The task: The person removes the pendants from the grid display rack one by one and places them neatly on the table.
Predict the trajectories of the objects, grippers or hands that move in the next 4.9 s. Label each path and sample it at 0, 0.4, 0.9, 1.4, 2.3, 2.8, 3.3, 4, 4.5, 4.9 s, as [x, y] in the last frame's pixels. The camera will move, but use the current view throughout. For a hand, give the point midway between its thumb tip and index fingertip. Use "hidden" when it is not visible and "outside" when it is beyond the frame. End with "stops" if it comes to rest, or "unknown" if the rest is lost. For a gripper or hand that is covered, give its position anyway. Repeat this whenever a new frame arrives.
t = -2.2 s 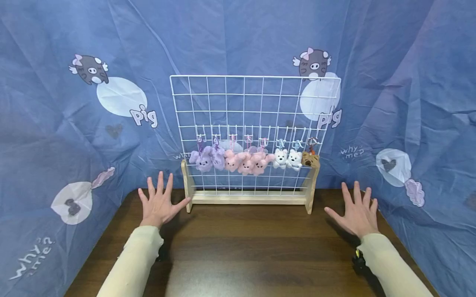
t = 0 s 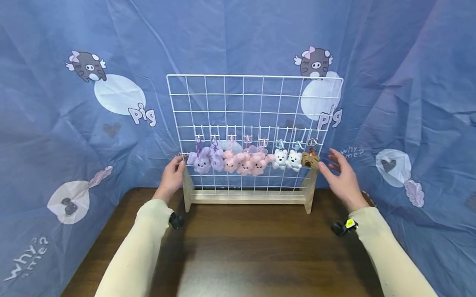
brown capybara plush pendant: [310, 160] [310, 160] [309, 161] [307, 161] [306, 166] [309, 169] [311, 168] [310, 173] [302, 189] [299, 201]
right hand: [318, 155] [315, 155] [311, 153] [307, 152] [303, 154] [305, 157] [306, 154] [305, 160] [296, 175] [292, 186]

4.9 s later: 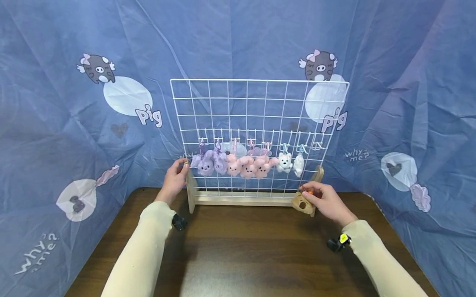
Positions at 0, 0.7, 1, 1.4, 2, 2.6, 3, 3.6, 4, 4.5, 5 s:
brown capybara plush pendant: [303, 204] [298, 220] [298, 226] [294, 230] stops
right hand: [296, 189] [290, 206] [289, 212] [286, 215] [285, 216] [288, 213] [289, 209] [292, 190] [298, 174] [299, 164] [294, 162]

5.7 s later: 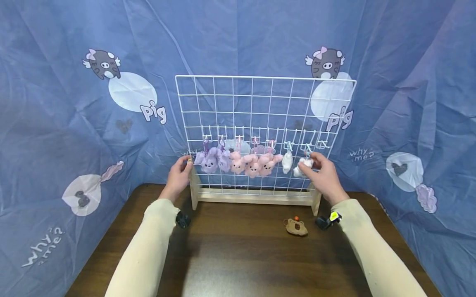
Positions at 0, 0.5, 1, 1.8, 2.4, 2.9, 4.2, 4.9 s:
white bear plush pendant: [303, 167] [304, 169] [304, 169] [303, 172] [298, 179] [286, 195] [273, 221] [271, 222]
right hand: [297, 158] [297, 158] [299, 160] [299, 160] [294, 165] [281, 182] [267, 211] [267, 212]

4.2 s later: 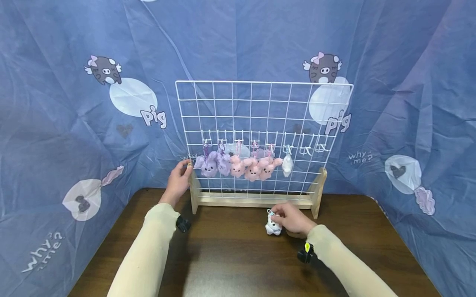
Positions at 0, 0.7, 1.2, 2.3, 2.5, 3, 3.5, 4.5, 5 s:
right hand: [267, 214] [267, 215] [265, 219] [279, 193] [284, 187] [290, 175] [291, 167] [291, 165] [289, 162]

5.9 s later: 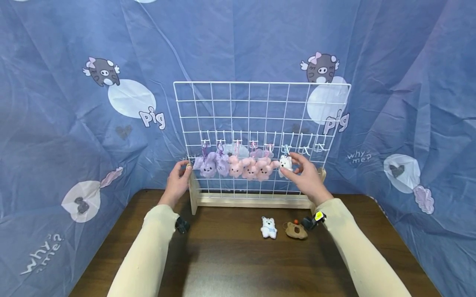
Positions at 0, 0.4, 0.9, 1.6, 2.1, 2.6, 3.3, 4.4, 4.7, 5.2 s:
white bear plush pendant: [286, 164] [285, 170] [284, 176] [275, 183] [265, 192] [258, 202] [253, 219] [248, 227] stops
right hand: [280, 159] [281, 160] [282, 165] [272, 173] [261, 181] [254, 192] [248, 207] [244, 217] stops

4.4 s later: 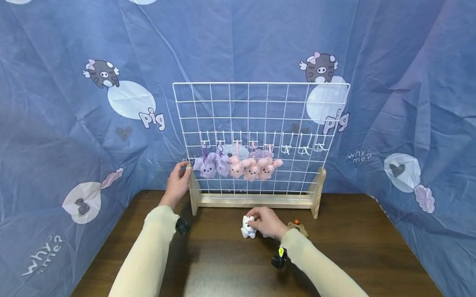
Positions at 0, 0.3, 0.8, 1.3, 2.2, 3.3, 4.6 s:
right hand: [244, 217] [244, 217] [246, 216] [249, 208] [265, 182] [268, 167] [264, 168]

